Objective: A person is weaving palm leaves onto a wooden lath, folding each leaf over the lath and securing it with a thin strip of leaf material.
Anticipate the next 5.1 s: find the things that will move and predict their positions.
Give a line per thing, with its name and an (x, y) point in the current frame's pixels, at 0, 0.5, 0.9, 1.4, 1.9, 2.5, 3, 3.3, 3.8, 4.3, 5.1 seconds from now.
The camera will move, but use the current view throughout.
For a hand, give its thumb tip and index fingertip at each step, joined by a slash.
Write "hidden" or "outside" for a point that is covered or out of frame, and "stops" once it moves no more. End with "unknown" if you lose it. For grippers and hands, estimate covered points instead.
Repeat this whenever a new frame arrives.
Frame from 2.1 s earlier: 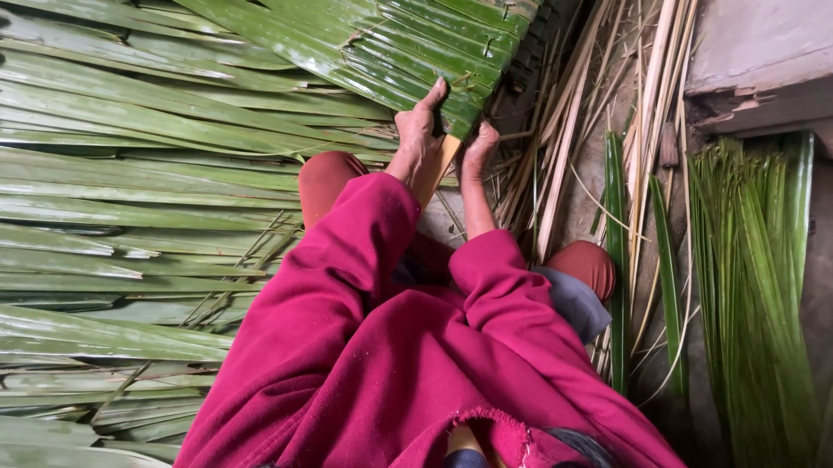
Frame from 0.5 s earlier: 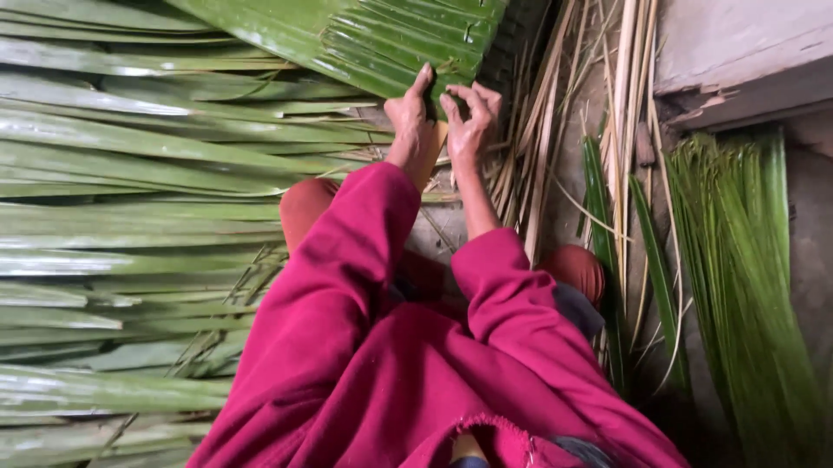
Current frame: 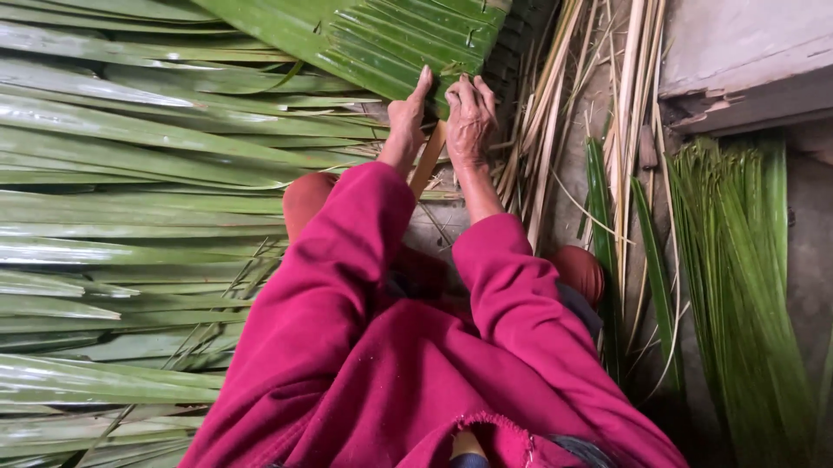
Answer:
thin green stitching strip: (450, 72) (450, 74) (443, 89) (439, 110) (433, 122) (456, 105) (444, 106) (438, 115) (427, 130) (422, 131) (441, 124)
left hand: (427, 75)/(433, 96) (425, 102)/(439, 58) (437, 98)/(445, 58) (435, 101)/(446, 61) (427, 101)/(445, 62) (439, 111)/(450, 69) (447, 107)/(452, 66) (452, 122)/(451, 65) (433, 97)/(449, 60) (433, 93)/(449, 60) (442, 115)/(450, 66)
right hand: (451, 96)/(450, 93) (447, 100)/(449, 96) (442, 106)/(444, 103) (434, 127)/(436, 122) (432, 145)/(433, 143) (476, 97)/(483, 85) (456, 106)/(451, 87) (439, 130)/(434, 124) (449, 143)/(438, 147) (436, 150)/(428, 152) (462, 93)/(483, 69)

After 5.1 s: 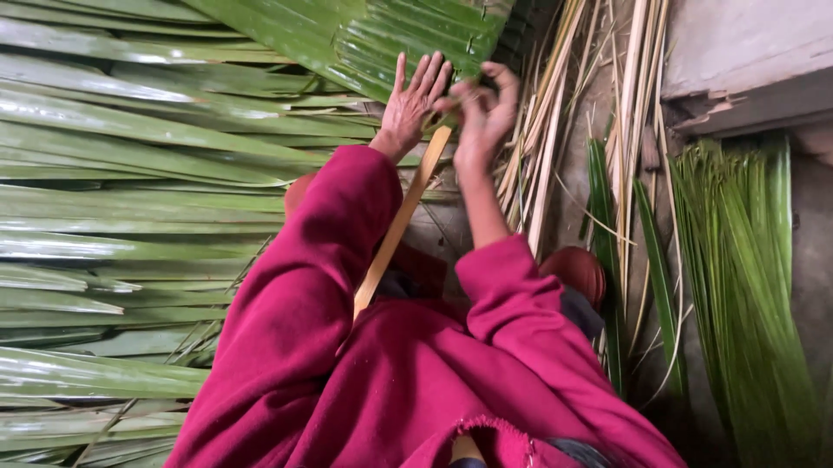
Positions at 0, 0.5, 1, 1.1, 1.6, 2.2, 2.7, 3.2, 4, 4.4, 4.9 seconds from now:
thin green stitching strip: (440, 114) (446, 69) (440, 66) (438, 71) stops
pair of long green palm leaves: (604, 242) (604, 242) (604, 242) (604, 242) (604, 242) (600, 232) (619, 227) (591, 191) (549, 217) stops
left hand: (440, 107)/(448, 58) (427, 95)/(432, 54) (423, 96)/(426, 54) (423, 95)/(427, 54) (416, 90)/(422, 50) (402, 93)/(417, 46) (382, 121)/(374, 65) (532, 151)/(505, 107) (507, 139)/(503, 132) (496, 132)/(494, 126) (482, 127)/(480, 128)
right hand: (460, 83)/(481, 58) (463, 51)/(459, 46) (450, 49)/(445, 48) (450, 57)/(444, 56) (510, 67)/(519, 37) (595, 226)/(624, 219) (611, 231)/(629, 215) (559, 186)/(584, 162) (527, 182)/(537, 155) (527, 160)/(539, 137) (524, 153)/(526, 123)

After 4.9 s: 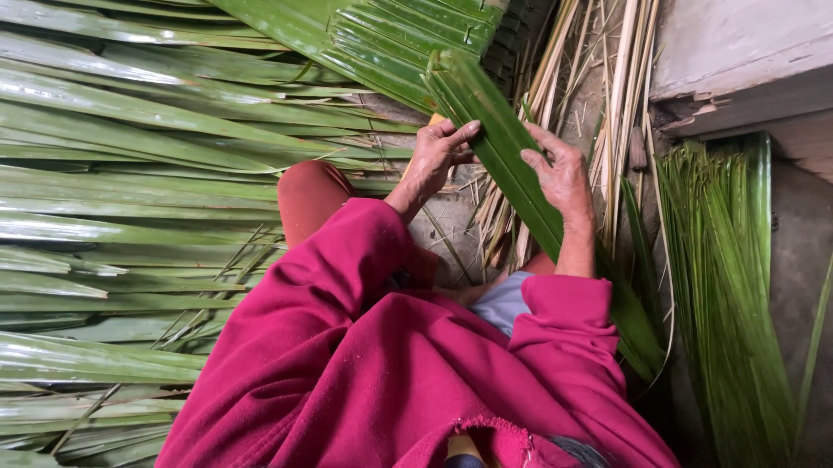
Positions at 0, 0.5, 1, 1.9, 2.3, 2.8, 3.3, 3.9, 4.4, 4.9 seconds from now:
woven palm leaf panel on a wooden lath: (393, 36) (393, 36) (393, 36) (393, 36) (393, 36) (393, 36) (393, 36) (393, 36) (393, 36) (427, 1)
pair of long green palm leaves: (541, 211) (536, 206) (528, 184) (471, 158) (470, 153) (469, 151) (471, 157) (477, 168) (474, 157) (462, 104)
left hand: (479, 124)/(477, 125) (474, 119)/(471, 120) (421, 111)/(411, 125) (348, 90)/(348, 96) (353, 89)/(350, 95) (353, 87)/(349, 98) (420, 117)/(407, 127) (423, 121)/(416, 135) (429, 114)/(418, 128) (443, 86)/(430, 111)
right hand: (521, 151)/(523, 121) (511, 149)/(512, 119) (470, 139)/(462, 107) (462, 140)/(475, 145) (449, 125)/(469, 146) (431, 109)/(461, 137) (432, 116)/(456, 138) (433, 120)/(450, 144) (440, 110)/(444, 123) (476, 62)/(475, 86)

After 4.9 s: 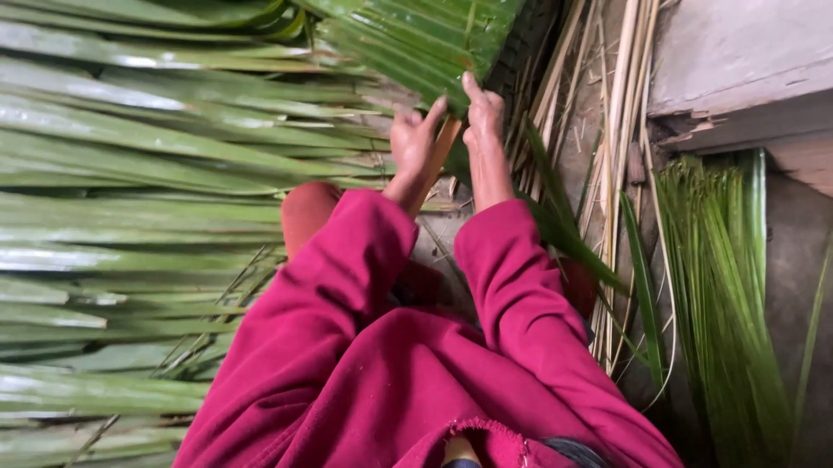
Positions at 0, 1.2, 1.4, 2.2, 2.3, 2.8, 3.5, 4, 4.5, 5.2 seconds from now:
pair of long green palm leaves: (458, 117) (368, 57) (368, 56) (359, 57) (359, 57) (372, 38) (365, 59) (373, 40) (376, 32) (368, 45)
left hand: (440, 100)/(427, 124) (384, 45)/(382, 65) (384, 46)/(384, 63) (389, 64)/(373, 94) (388, 66)/(382, 89) (397, 45)/(396, 78) (391, 52)/(396, 68) (395, 41)/(390, 63) (397, 35)/(394, 55) (383, 48)/(391, 59)
right hand: (471, 76)/(470, 98) (467, 76)/(470, 87) (469, 80)/(464, 78) (469, 79)/(464, 76) (468, 80)/(465, 77) (467, 80)/(463, 77) (476, 86)/(474, 80) (478, 80)/(480, 74) (479, 67)/(479, 64) (470, 68)/(472, 70)

